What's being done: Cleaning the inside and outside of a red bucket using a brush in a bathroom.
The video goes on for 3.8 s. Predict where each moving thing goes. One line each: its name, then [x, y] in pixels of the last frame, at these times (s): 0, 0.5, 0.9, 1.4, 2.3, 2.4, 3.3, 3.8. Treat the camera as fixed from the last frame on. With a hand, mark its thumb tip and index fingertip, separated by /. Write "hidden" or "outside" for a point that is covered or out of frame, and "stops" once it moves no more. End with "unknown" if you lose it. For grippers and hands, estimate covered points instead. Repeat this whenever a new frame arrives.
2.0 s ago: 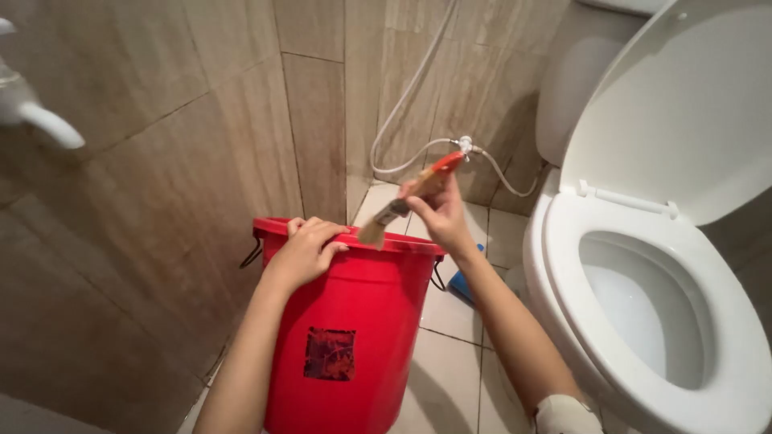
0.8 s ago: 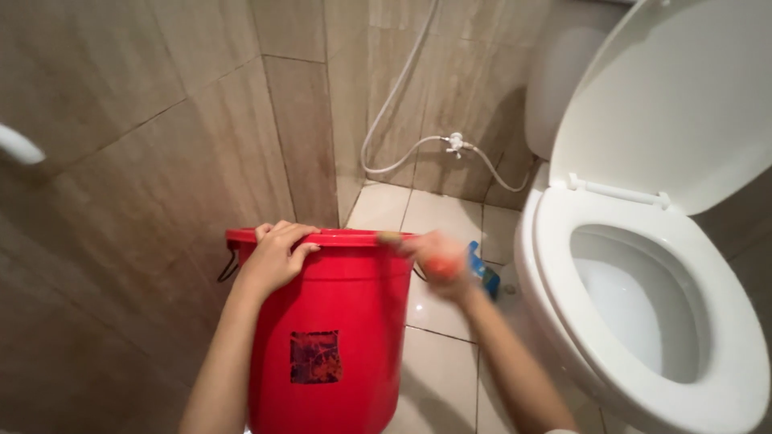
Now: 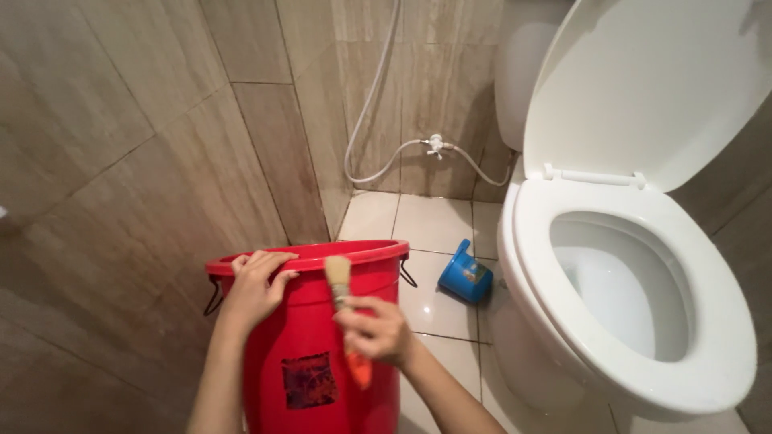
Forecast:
red plastic bucket: [316, 338] [321, 336] [324, 333] [324, 338] [311, 344] [312, 344] [311, 348] [306, 350]
paintbrush with orange-tipped wooden handle: [349, 319] [359, 312] [353, 322] [390, 225] [370, 246] [382, 252] [358, 253] [336, 236]
left hand: [292, 273]/[292, 259] [297, 270]/[293, 258] [294, 279]/[293, 264] [313, 285]/[310, 268] [300, 277]/[297, 260] [300, 275]/[299, 259] [296, 271]/[294, 255] [292, 274]/[291, 258]
right hand: [343, 330]/[351, 339] [349, 325]/[364, 329] [349, 323]/[360, 329] [399, 222]/[406, 201] [373, 252]/[372, 242] [390, 258]/[389, 250] [361, 260]/[354, 256] [341, 245]/[340, 227]

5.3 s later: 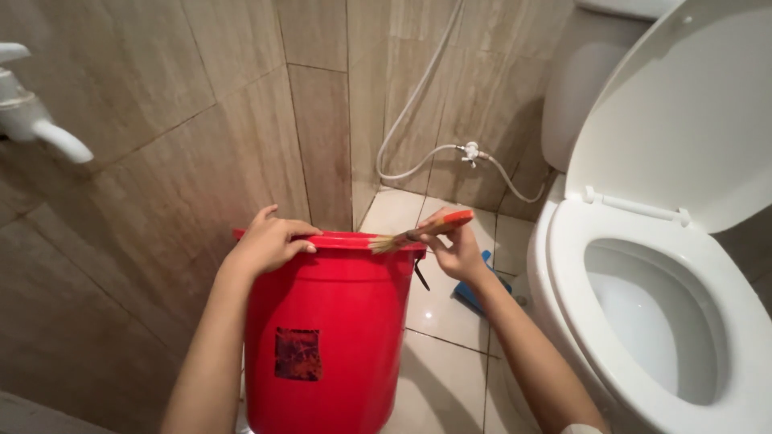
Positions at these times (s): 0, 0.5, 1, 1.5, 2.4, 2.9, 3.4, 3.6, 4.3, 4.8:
red plastic bucket: [326, 330] [327, 323] [343, 319] [386, 318] [369, 323] [373, 320] [373, 323] [369, 323] stops
paintbrush with orange-tipped wooden handle: [421, 231] [391, 227] [470, 220] [496, 209] [452, 208] [444, 205] [437, 213] [428, 215] [470, 210] [454, 203]
left hand: [313, 247]/[315, 234] [309, 247]/[311, 233] [363, 243]/[361, 230] [365, 237]/[367, 225] [350, 262]/[357, 189] [353, 258]/[360, 187] [352, 257]/[362, 187] [346, 254]/[356, 189] [325, 255]/[337, 232] [311, 252]/[325, 231]
right hand: [423, 239]/[426, 225] [390, 234]/[396, 219] [473, 224]/[485, 208] [503, 213]/[519, 195] [451, 215]/[457, 195] [442, 211]/[450, 193] [435, 219]/[446, 198] [431, 223]/[439, 202] [470, 216]/[477, 199] [456, 206]/[464, 186]

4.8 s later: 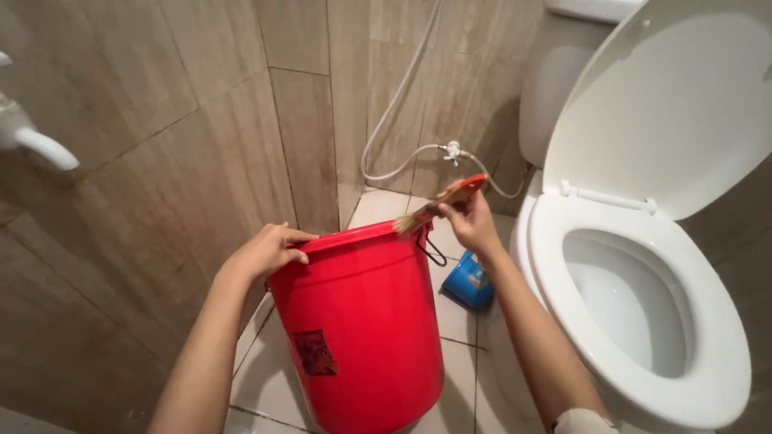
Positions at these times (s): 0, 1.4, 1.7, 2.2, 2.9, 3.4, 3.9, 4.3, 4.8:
red plastic bucket: [359, 325] [362, 328] [366, 328] [365, 326] [347, 329] [345, 336] [341, 339] stops
paintbrush with orange-tipped wooden handle: [440, 204] [431, 211] [405, 218] [403, 232] [437, 208] [446, 229] [427, 230] [383, 245] [406, 238]
left hand: [304, 257]/[316, 236] [310, 252]/[318, 232] [319, 250]/[329, 233] [308, 252]/[317, 235] [327, 259]/[329, 240] [319, 267]/[324, 248] [307, 266]/[312, 247] [309, 270]/[315, 248] [294, 269]/[300, 248]
right hand: [442, 206]/[449, 188] [428, 219]/[438, 200] [407, 224]/[411, 207] [407, 240]/[409, 225] [435, 213]/[447, 192] [447, 235]/[454, 217] [426, 238]/[427, 227] [389, 251]/[389, 241] [403, 249]/[406, 235]

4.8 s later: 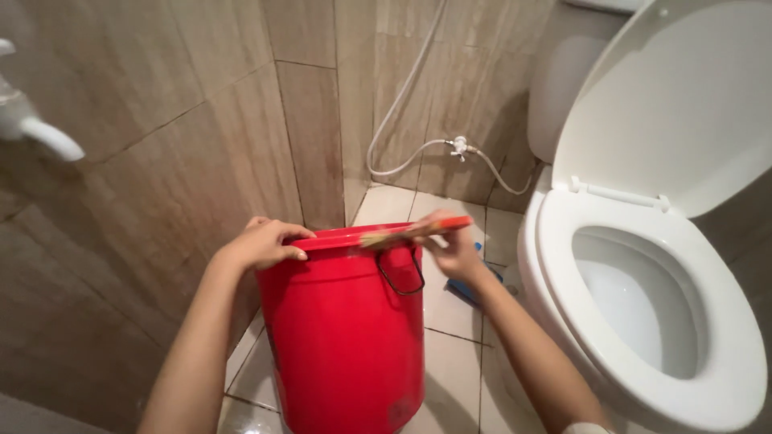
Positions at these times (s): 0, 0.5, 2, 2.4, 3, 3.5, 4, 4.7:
red plastic bucket: [345, 328] [348, 328] [327, 326] [331, 327] [333, 330] [328, 330] [321, 332] [321, 330]
paintbrush with orange-tipped wooden handle: [416, 231] [397, 222] [417, 212] [415, 220] [412, 230] [385, 240] [350, 235] [387, 233]
left hand: [304, 259]/[311, 239] [295, 261]/[302, 239] [307, 253]/[311, 238] [300, 252]/[306, 238] [302, 252]/[310, 239] [293, 251]/[301, 238] [278, 254]/[285, 239] [274, 257]/[281, 241]
right hand: [413, 242]/[416, 228] [400, 230]/[405, 212] [419, 218]/[428, 197] [419, 222]/[426, 205] [414, 237]/[419, 224] [389, 249]/[396, 233] [355, 243]/[359, 227] [391, 239]/[398, 223]

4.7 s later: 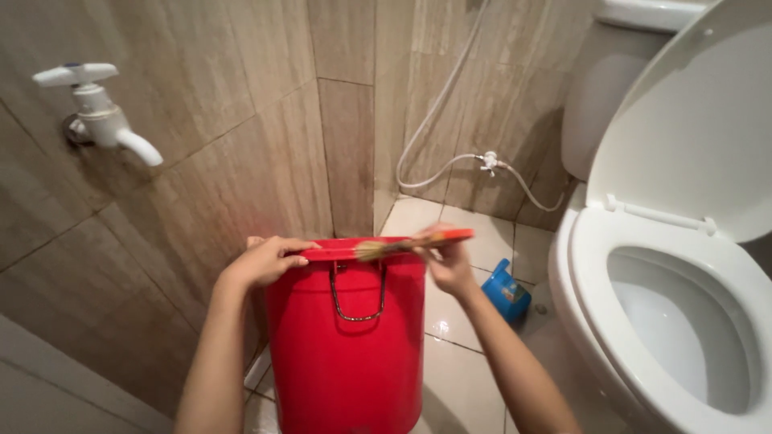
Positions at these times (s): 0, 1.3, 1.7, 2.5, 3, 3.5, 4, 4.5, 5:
red plastic bucket: [346, 335] [348, 331] [344, 335] [344, 335] [341, 333] [341, 328] [340, 327] [361, 326] [380, 317]
paintbrush with orange-tipped wooden handle: [414, 244] [373, 236] [410, 226] [403, 226] [415, 223] [407, 236] [393, 240] [485, 237] [513, 236]
left hand: [305, 262]/[313, 248] [317, 273]/[328, 257] [324, 274]/[333, 257] [332, 279]/[329, 213] [322, 277]/[333, 243] [314, 273]/[327, 256] [306, 273]/[320, 259] [373, 267]/[371, 255] [362, 238]/[369, 229]
right hand: [417, 250]/[425, 235] [378, 235]/[384, 215] [412, 228]/[417, 205] [403, 227]/[408, 201] [416, 220]/[422, 199] [412, 235]/[421, 211] [399, 240]/[410, 221] [492, 237]/[506, 223] [526, 235]/[538, 224]

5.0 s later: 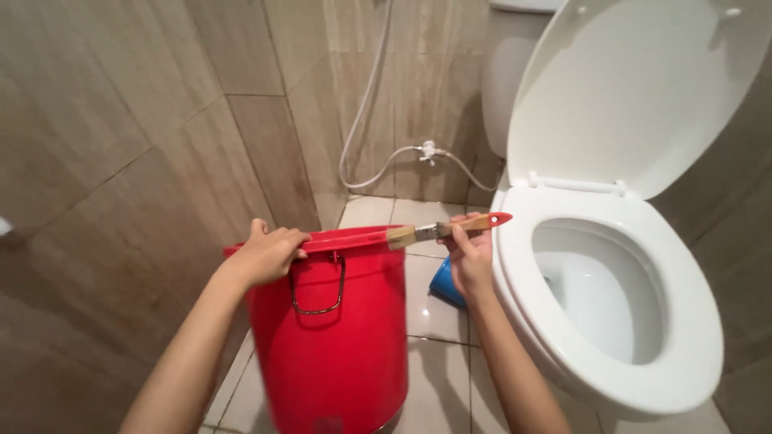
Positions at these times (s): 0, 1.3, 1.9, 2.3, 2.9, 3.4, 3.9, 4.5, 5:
paintbrush with orange-tipped wooden handle: [448, 229] [363, 293] [365, 293] [390, 277] [410, 264] [404, 267] [422, 265] [383, 263] [362, 263]
left hand: [300, 253]/[307, 242] [296, 273]/[300, 260] [307, 275]/[309, 260] [305, 279]/[308, 264] [316, 284]/[322, 272] [314, 284]/[322, 271] [307, 285]/[315, 271] [287, 282]/[295, 269] [276, 287]/[286, 271]
right hand: [459, 227]/[469, 215] [361, 290]/[380, 299] [363, 288]/[381, 303] [388, 271]/[401, 286] [435, 236]/[427, 255] [418, 238]/[422, 254] [428, 240]/[432, 254] [405, 238]/[406, 248] [380, 237]/[382, 250]

